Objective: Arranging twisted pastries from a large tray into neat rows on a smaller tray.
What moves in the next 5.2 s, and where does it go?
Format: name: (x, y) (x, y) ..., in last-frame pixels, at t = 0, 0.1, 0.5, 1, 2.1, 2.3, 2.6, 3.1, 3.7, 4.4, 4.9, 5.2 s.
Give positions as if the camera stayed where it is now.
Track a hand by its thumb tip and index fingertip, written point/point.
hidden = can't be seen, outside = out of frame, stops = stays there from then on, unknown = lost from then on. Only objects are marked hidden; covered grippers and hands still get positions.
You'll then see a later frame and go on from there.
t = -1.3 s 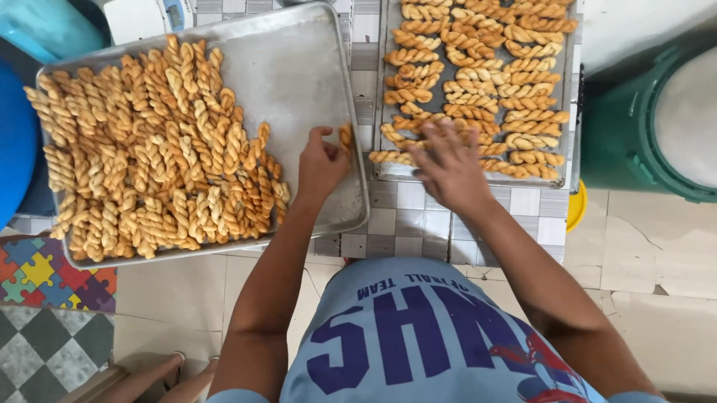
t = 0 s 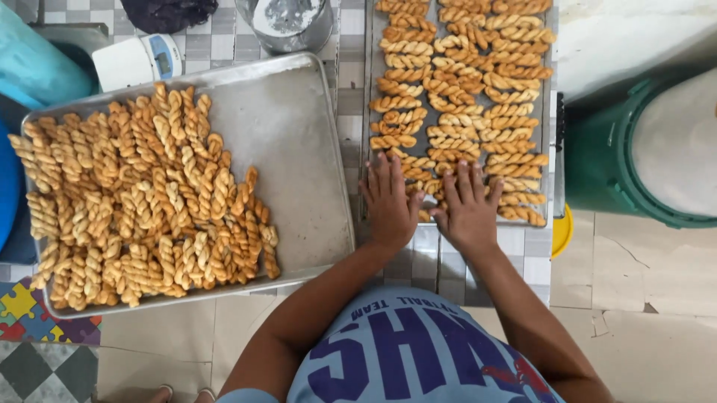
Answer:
handful of golden twisted pastries: (244, 190) (244, 190) (244, 190) (244, 190) (244, 190) (244, 190) (244, 190) (244, 190) (244, 190) (244, 190) (230, 180) (231, 165)
left hand: (424, 191)/(393, 158) (430, 208)/(401, 163) (430, 218)/(405, 160) (498, 155)/(468, 109) (510, 116)/(477, 68) (438, 43)/(394, 19) (415, 26)/(372, 13) (436, 17)/outside (358, 42)/(339, 15) (297, 205)/(293, 188) (259, 197)/(261, 190) (244, 183)/(264, 165)
right hand: (429, 209)/(448, 170) (430, 212)/(451, 172) (463, 214)/(489, 165) (534, 154)/(556, 122) (526, 77)/(555, 49) (548, 51)/(573, 28) (532, 38)/(556, 17) (492, 10)/outside (451, 154)/(445, 111) (400, 236)/(394, 200) (428, 243)/(434, 207) (453, 208)/(469, 170)

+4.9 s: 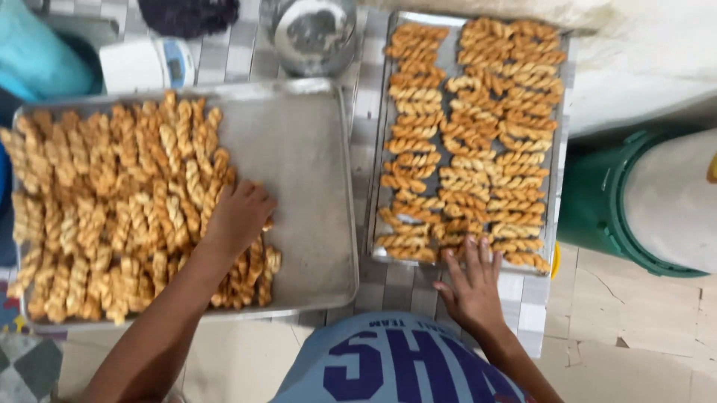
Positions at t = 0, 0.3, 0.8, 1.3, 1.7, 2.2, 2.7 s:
small metal tray with rows of pastries: (470, 140) (470, 140) (470, 140) (470, 140) (469, 144) (480, 168) (479, 184)
golden twisted pastry: (411, 254) (411, 254) (411, 254) (411, 254) (417, 256) (425, 282) (406, 280)
handful of golden twisted pastries: (237, 199) (241, 185) (435, 8) (430, 22) (426, 26) (443, 53) hidden
pale twisted pastry: hidden (263, 206) (253, 194) stops
left hand: (264, 216)/(266, 210) (250, 202)/(273, 185) (436, 8)/outside (406, 25)/outside (414, 170)/(378, 147) (398, 174)/(396, 165) (408, 166)/(400, 156)
right hand: (434, 283)/(446, 250) (466, 254)/(488, 221) (479, 247)/(499, 213) (574, 219)/(607, 193) (556, 216)/(559, 208) (608, 229)/(570, 240) (536, 298)/(564, 265)

